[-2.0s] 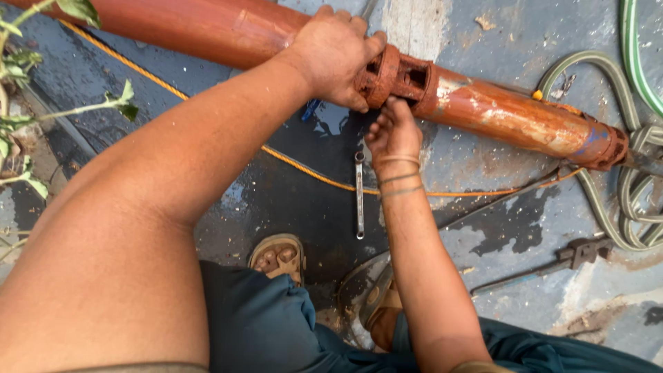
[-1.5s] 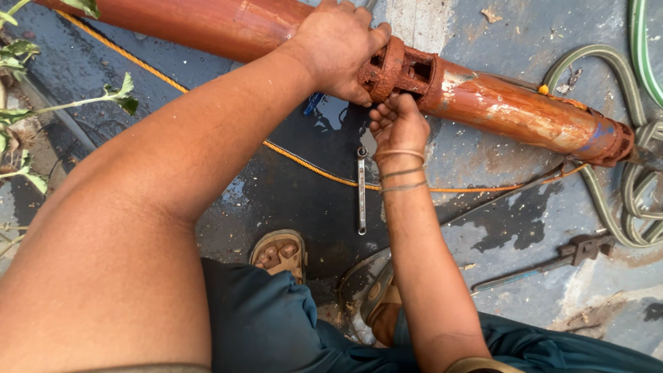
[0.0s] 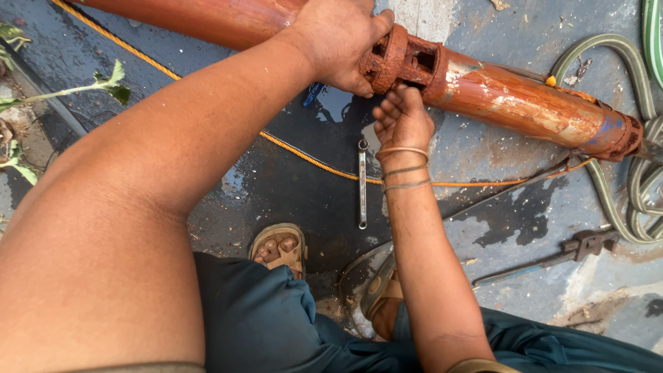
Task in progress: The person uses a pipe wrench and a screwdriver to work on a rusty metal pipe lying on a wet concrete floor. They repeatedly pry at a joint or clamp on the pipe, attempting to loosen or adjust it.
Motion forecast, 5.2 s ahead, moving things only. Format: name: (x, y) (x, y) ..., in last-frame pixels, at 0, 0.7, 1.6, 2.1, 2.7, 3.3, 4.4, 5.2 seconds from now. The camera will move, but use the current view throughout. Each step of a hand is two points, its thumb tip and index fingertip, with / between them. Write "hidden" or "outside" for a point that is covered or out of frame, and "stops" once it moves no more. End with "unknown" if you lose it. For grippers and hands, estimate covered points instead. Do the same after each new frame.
silver ring spanner: (363, 184) (363, 184) (363, 184) (363, 184) (363, 184) (363, 184) (424, 121) (318, 190)
green-handled screwdriver: hidden (392, 218) (392, 218) (392, 218) (392, 218) (392, 218) (392, 218) (407, 187)
left hand: (363, 89)/(383, 16) (363, 86)/(384, 11) (359, 88)/(384, 12) (361, 84)/(376, 25) (367, 87)/(380, 35) (367, 90)/(384, 44) (353, 98)/(378, 25) (358, 104)/(396, 27)
right hand: (403, 84)/(392, 94) (398, 85)/(391, 89) (407, 85)/(397, 93) (402, 84)/(394, 93) (400, 86)/(395, 90) (399, 94)/(396, 103) (415, 90)/(418, 92) (401, 207)/(411, 206)

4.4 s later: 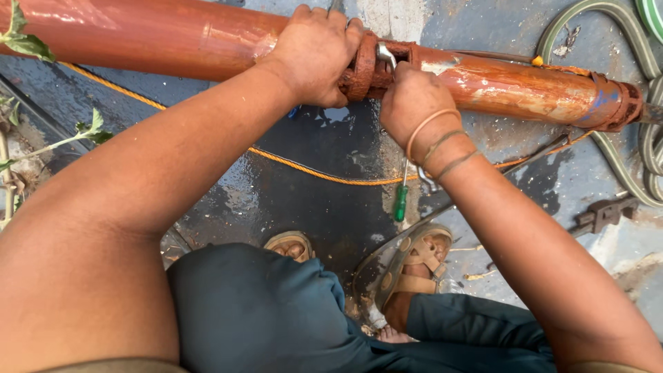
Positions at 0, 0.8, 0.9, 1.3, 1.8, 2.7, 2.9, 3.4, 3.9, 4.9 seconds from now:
rusty red-orange metal pipe: (316, 59) (314, 59) (311, 61) (308, 61) (303, 59) (299, 59) (296, 57) (297, 58) (297, 57) (303, 54)
silver ring spanner: (407, 116) (313, 196) stops
green-handled screwdriver: (403, 181) (406, 178) (435, 177) (473, 77) (482, 46) (490, 22) (492, 27) (506, 39) (512, 41) (531, 94)
left hand: (338, 99)/(351, 23) (343, 105)/(369, 23) (355, 108)/(368, 27) (348, 105)/(359, 28) (344, 108)/(356, 28) (344, 108)/(354, 27) (340, 107)/(349, 29) (341, 103)/(350, 24) (341, 102)/(352, 26) (345, 102)/(356, 24)
right hand: (398, 84)/(402, 85) (403, 199)/(414, 197) (433, 206)/(446, 193) (491, 108)/(526, 84) outside outside/(509, 16) (581, 21)/(501, 34) (599, 32)/(512, 36) (564, 65)/(515, 66) (585, 115)/(505, 117)

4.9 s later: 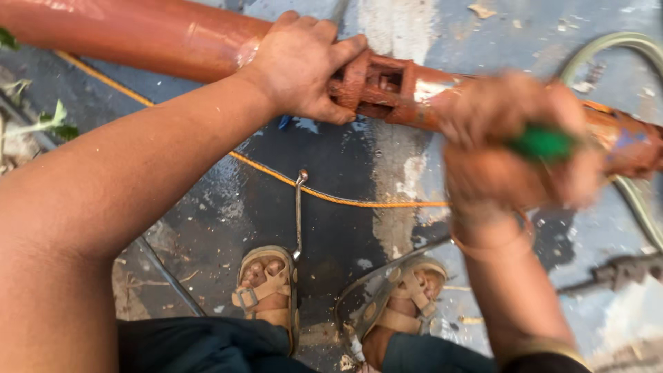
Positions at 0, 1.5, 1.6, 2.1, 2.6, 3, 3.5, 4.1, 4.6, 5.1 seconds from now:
rusty red-orange metal pipe: (302, 68) (322, 68) (325, 70) (328, 70) (336, 71) (336, 73) (335, 73) (324, 74) (301, 84) (294, 90)
silver ring spanner: (298, 214) (418, 138) (424, 119) (424, 125) (396, 152) (405, 137) (369, 133) (373, 204) (404, 219) (404, 219)
green-handled screwdriver: (502, 133) (292, 159) (292, 159) (292, 159) (292, 159) (292, 159) (292, 159) (292, 159) (494, 92) outside
left hand: (342, 120)/(359, 42) (366, 100)/(378, 40) (370, 99)/(379, 42) (363, 114)/(379, 49) (374, 116)/(404, 79) (369, 114)/(406, 71) (364, 113)/(417, 63) (350, 121)/(368, 61) (326, 130)/(343, 49) (318, 135)/(334, 54)
right hand: (586, 162)/(498, 153) (412, 115)/(416, 128) (413, 101)/(411, 115) (401, 106)/(396, 106) (403, 123)/(407, 97) (418, 170)/(430, 137) (391, 164)/(394, 120) (391, 239)/(403, 213) (428, 171)/(425, 163) outside/(552, 41)

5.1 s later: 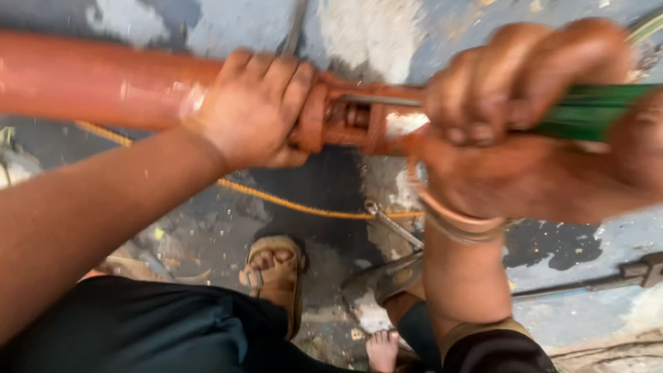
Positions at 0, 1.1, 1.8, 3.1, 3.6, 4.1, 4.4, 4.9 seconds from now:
green-handled screwdriver: (497, 109) (293, 234) hidden hidden hidden hidden hidden hidden
left hand: (300, 154)/(306, 64) (305, 147)/(315, 54) (305, 144)/(310, 48) (341, 119)/(361, 61) (337, 66)/(341, 45) (385, 102)/(398, 87) (391, 142)/(408, 141) (372, 139)/(380, 130)
right hand: outside/(531, 130) (539, 128)/(510, 116) (469, 93)/(458, 105) (415, 90)/(401, 110) unknown

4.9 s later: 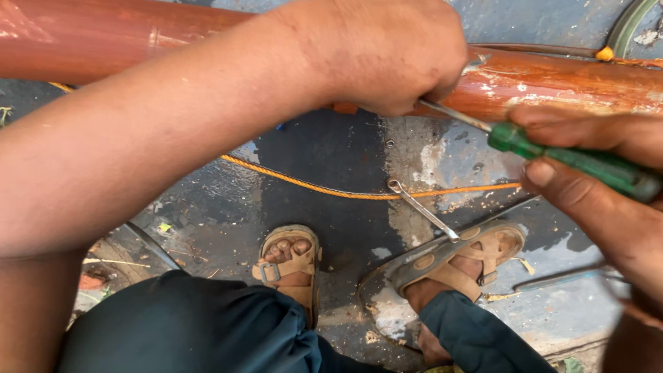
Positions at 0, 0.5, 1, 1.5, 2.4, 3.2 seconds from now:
green-handled screwdriver: (502, 136) (372, 175) (433, 187) (379, 192) (437, 171) (396, 156)
left hand: (409, 95)/(417, 86) (332, 119)/(361, 25) (329, 119)/(358, 24) (327, 120)/(356, 25) (328, 117)/(359, 25) (335, 118)/(363, 28)
right hand: (523, 160)/(525, 130) (362, 223)/(367, 153) (445, 234)/(438, 184) (368, 249)/(383, 189) (453, 222)/(448, 177) (384, 213)/(389, 183)

